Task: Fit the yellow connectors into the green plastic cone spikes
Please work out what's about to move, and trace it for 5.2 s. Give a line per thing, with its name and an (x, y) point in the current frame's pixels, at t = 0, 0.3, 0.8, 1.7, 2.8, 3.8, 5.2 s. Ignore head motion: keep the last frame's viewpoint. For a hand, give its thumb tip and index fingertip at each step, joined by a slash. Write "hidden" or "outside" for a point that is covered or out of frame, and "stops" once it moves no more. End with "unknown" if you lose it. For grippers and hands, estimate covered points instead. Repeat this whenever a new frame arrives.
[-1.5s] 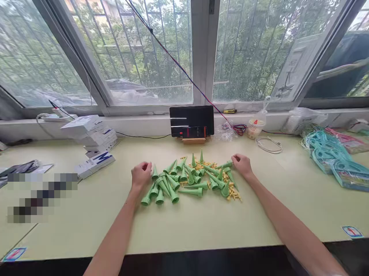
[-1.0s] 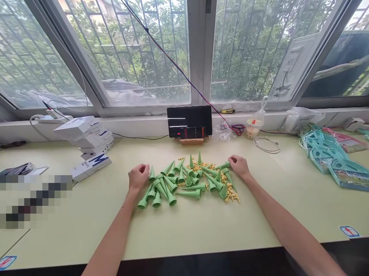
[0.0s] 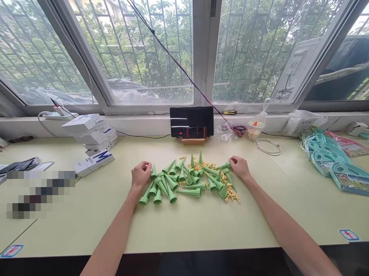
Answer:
green plastic cone spike: (219, 176) (219, 176) (219, 176) (220, 169) (212, 173) (209, 167) (207, 167)
left hand: (151, 164)/(151, 167) (151, 165)/(151, 165) (147, 165)/(149, 163) (149, 165)/(150, 165) (210, 179)/(214, 166) (210, 178)/(209, 171) (210, 177)/(208, 170)
right hand: (230, 160)/(229, 163) (230, 159)/(228, 163) (232, 155)/(228, 162) (214, 166)/(217, 173) (222, 167)/(215, 168) (222, 169)/(220, 171) (221, 175)/(220, 179)

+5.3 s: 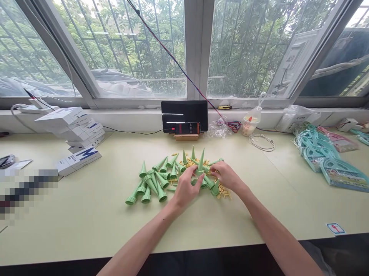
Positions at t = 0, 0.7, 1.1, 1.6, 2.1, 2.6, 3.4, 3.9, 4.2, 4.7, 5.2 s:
small yellow connector: hidden (208, 166) (207, 166) (207, 166) (207, 169) (204, 171) stops
right hand: (214, 172)/(212, 176) (210, 166)/(207, 170) (210, 166)/(208, 170) (208, 166)/(207, 171) (208, 164)/(207, 170) (206, 171)/(206, 171) (207, 169)/(210, 177) (207, 167)/(210, 181) (207, 165)/(209, 178) (205, 170)/(208, 178) (205, 172)/(208, 176)

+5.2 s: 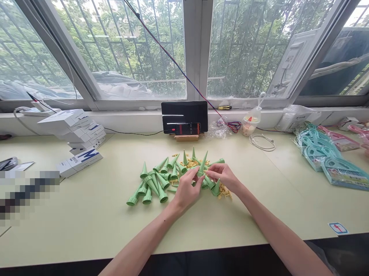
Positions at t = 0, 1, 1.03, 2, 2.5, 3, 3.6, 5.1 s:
green plastic cone spike: (202, 166) (203, 169) (203, 169) (203, 169) (203, 168) (203, 168) (184, 168) (188, 165)
small yellow connector: (205, 173) hidden hidden hidden hidden (205, 174) (187, 166) (190, 173)
left hand: (203, 177)/(205, 169) (207, 179)/(205, 165) (207, 179)/(205, 165) (205, 179)/(205, 165) (206, 179)/(205, 166) (203, 176)/(205, 165) (190, 176)/(186, 166) (187, 173)/(188, 166)
right hand: (206, 172)/(209, 176) (205, 175)/(209, 181) (205, 174)/(209, 181) (205, 174)/(208, 181) (205, 173)/(208, 180) (207, 171)/(208, 176) (189, 166)/(189, 170) (193, 172)/(189, 173)

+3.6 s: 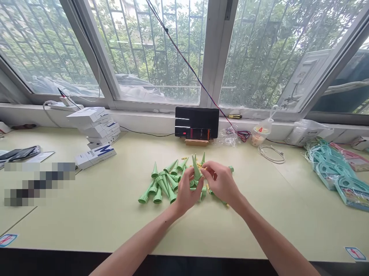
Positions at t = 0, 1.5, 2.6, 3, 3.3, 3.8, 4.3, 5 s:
small yellow connector: (201, 169) (200, 176) (203, 178) (204, 179) (202, 178) (199, 175) (200, 176) (202, 177)
right hand: (202, 169)/(202, 173) (205, 176)/(200, 176) (207, 176)/(205, 187) (207, 176)/(208, 190) (205, 175)/(205, 187) (202, 178)/(200, 178) (202, 177)/(201, 180) (205, 176)/(204, 183)

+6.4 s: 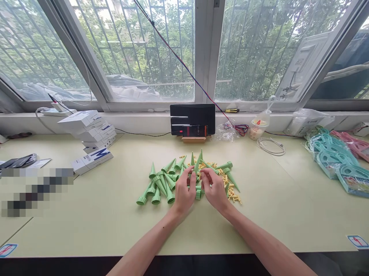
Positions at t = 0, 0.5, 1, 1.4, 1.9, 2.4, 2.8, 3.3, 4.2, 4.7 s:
small yellow connector: (200, 171) (197, 174) (197, 175) (197, 178) (201, 177) (202, 179) (201, 178) (199, 178) hidden hidden
left hand: (195, 173)/(196, 168) (191, 172)/(192, 167) (192, 173)/(193, 170) (194, 174)/(195, 170) (196, 176)/(197, 172) (198, 178)/(199, 173) (198, 178)/(200, 173) (197, 177)/(199, 174) (197, 176)/(199, 178) (196, 175)/(197, 181)
right hand: (202, 174)/(199, 175) (200, 178)/(197, 174) (200, 178)/(197, 178) (200, 178)/(198, 184) (202, 177)/(202, 183) (205, 176)/(205, 186) (204, 174)/(205, 185) (200, 176)/(202, 186) (199, 180)/(203, 189) (197, 182)/(201, 189)

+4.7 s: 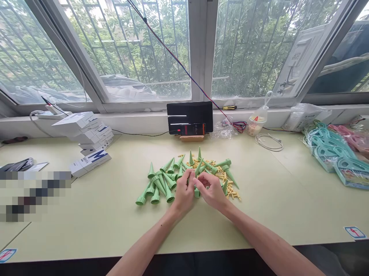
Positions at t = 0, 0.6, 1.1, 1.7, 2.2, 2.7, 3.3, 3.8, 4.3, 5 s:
green plastic cone spike: (197, 169) (192, 166) (181, 176) (190, 195) (194, 195) (195, 201) (195, 192) (194, 191) (194, 191) (195, 188)
small yellow connector: hidden (194, 181) (192, 198) (191, 217) (191, 218) (187, 209) (187, 209) (187, 209) (187, 209) (192, 202)
green plastic cone spike: (224, 186) (224, 186) (224, 186) (224, 194) (236, 187) (240, 181) stops
green plastic cone spike: hidden hidden hidden (191, 182) (199, 182) (202, 181) (203, 177) stops
left hand: (194, 173)/(196, 179) (190, 170)/(194, 169) (180, 182)/(177, 175) (192, 198)/(192, 194) (192, 192)/(192, 192) (186, 199)/(187, 193) (197, 197)/(199, 190) (190, 181)/(192, 190) (191, 182)/(187, 193) (198, 191)/(193, 191)
right hand: (195, 180)/(199, 187) (197, 181)/(202, 192) (194, 184)/(195, 197) (202, 177)/(195, 186) (214, 179)/(207, 183) (217, 179)/(211, 182) (212, 187)/(205, 181) (213, 185)/(210, 188) (212, 186)/(210, 191) (212, 186)/(211, 191)

